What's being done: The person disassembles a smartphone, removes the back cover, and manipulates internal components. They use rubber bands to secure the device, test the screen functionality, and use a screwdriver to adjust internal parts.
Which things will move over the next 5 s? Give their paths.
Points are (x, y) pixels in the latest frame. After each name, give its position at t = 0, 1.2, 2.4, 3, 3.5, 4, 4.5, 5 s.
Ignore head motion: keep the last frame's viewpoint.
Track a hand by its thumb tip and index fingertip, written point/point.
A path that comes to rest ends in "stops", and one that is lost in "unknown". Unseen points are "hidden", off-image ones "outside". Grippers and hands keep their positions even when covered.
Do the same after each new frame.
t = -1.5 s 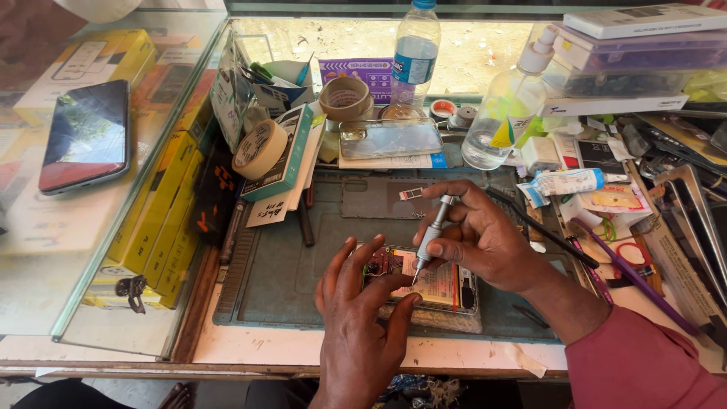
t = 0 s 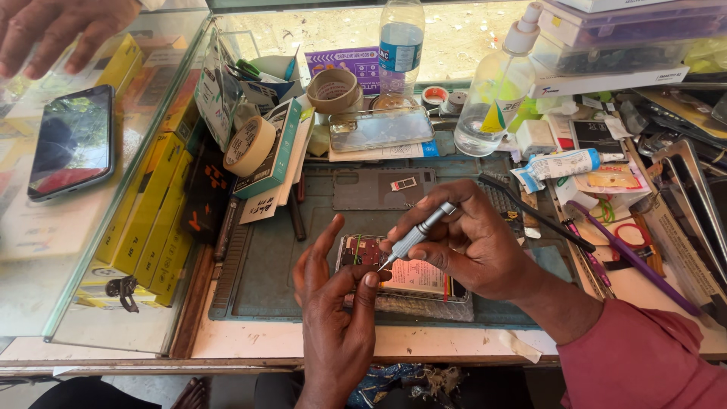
silver precision screwdriver: (416, 234) (372, 268) (378, 260) (375, 263) (392, 238) (443, 158) (433, 172) (391, 226)
left hand: (373, 275)/(383, 270) (334, 292)/(327, 279) (336, 293)/(334, 280) (336, 296)/(333, 282) (335, 297)/(333, 282) (337, 303)/(338, 286) (340, 282)/(338, 259) (361, 282)/(365, 257)
right hand: (419, 253)/(424, 209) (377, 285)/(354, 240) (372, 283)/(355, 236) (377, 287)/(349, 240) (396, 251)/(382, 196) (434, 169)/(438, 122) (427, 182)/(432, 130) (391, 234)/(393, 194)

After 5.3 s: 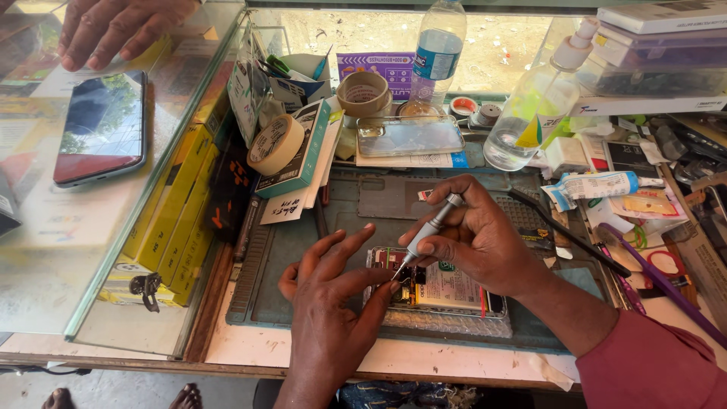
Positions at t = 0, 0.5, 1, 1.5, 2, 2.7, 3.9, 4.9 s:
silver precision screwdriver: (426, 234) (426, 237) (423, 246) (433, 219) (422, 223) (417, 226) (476, 166) (475, 173)
left hand: (391, 289)/(391, 277) (385, 287)/(388, 278) (388, 288)/(387, 275) (390, 292)/(376, 259) (402, 303)/(374, 251) (410, 311)/(376, 251) stops
right hand: (427, 243)/(430, 202) (425, 255)/(427, 208) (422, 266)/(421, 212) (426, 236)/(422, 182) (418, 244)/(405, 188) (412, 247)/(397, 190) (464, 182)/(474, 124) (471, 177)/(468, 133)

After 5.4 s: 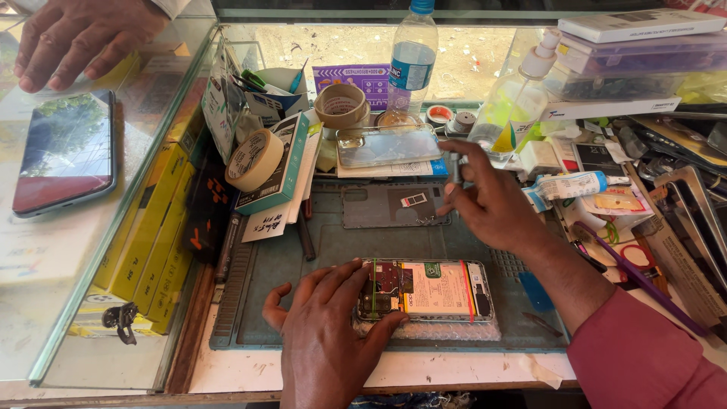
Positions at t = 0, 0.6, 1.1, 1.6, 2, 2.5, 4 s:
silver precision screwdriver: (456, 178) (462, 171) (459, 172) (410, 239) (408, 242) (405, 249) (519, 265)
left hand: (401, 320)/(363, 265) (401, 320)/(363, 265) (398, 319)/(361, 265) (381, 303)/(379, 276) (377, 303)/(380, 290) (373, 301)/(378, 287) (411, 322)/(363, 251)
right hand: (451, 186)/(444, 143) (449, 181)/(463, 131) (443, 185)/(459, 133) (406, 258)/(399, 199) (403, 260)/(397, 208) (403, 270)/(399, 219) (508, 282)/(518, 227)

